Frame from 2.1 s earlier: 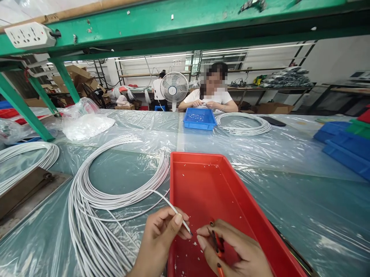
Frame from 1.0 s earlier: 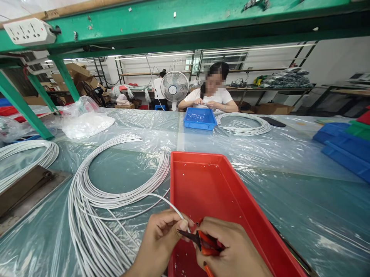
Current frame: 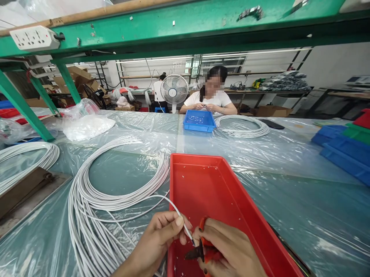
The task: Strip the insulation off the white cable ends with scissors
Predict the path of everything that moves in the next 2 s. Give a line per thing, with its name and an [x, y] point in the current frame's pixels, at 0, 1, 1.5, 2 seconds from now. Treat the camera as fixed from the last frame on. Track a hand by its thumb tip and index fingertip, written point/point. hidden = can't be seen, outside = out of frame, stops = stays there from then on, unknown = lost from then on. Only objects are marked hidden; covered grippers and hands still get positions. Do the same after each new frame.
red-handled scissors: [203, 250] [210, 247] [211, 243] [218, 244]
left hand: [187, 217]/[193, 233] [187, 217]/[193, 232] [186, 221]/[193, 241] [187, 219]/[189, 231]
right hand: [215, 250]/[198, 247] [211, 255]/[203, 258] [196, 248]/[200, 253] [195, 236]/[197, 240]

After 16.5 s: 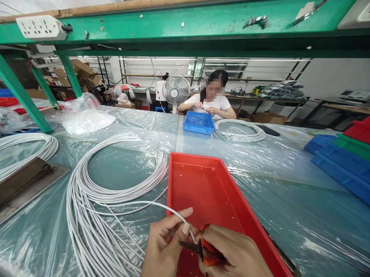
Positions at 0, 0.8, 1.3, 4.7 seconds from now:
red-handled scissors: [203, 250] [218, 241] [215, 244] [208, 251]
white cable: [169, 209] [170, 210] [172, 207] [161, 219]
left hand: [192, 223]/[194, 210] [192, 226]/[195, 213] [192, 226]/[196, 214] [191, 242]/[193, 224]
right hand: [217, 256]/[210, 260] [197, 244]/[206, 253] [198, 246]/[202, 251] [205, 258]/[208, 260]

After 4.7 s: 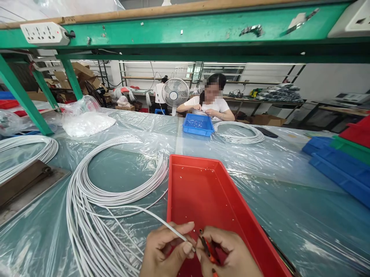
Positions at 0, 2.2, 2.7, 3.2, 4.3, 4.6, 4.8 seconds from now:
red-handled scissors: [209, 253] hidden [221, 256] [228, 254] [221, 247] [221, 248] [223, 242]
white cable: [162, 221] [165, 213] [172, 209] [162, 221] [148, 244] stops
left hand: [192, 243]/[194, 226] [191, 231]/[189, 218] [196, 230]/[194, 222] [195, 246]/[196, 232] [198, 242]/[206, 245] [197, 243]/[203, 244] [197, 241]/[202, 243]

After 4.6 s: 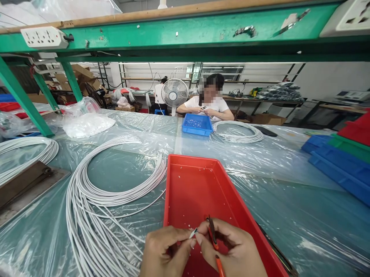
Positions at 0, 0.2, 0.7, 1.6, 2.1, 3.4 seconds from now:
red-handled scissors: [215, 245] [216, 239] [207, 248] [218, 234] [217, 234] [202, 238]
left hand: [192, 240]/[198, 242] [192, 238]/[197, 240] [191, 239]/[205, 248] [185, 239]/[195, 235] [192, 235]/[201, 250] [183, 229]/[191, 248]
right hand: [197, 237]/[199, 243] [192, 236]/[198, 242] [200, 242]/[201, 248] [205, 237]/[213, 251] [190, 233]/[193, 234] [199, 232]/[207, 239]

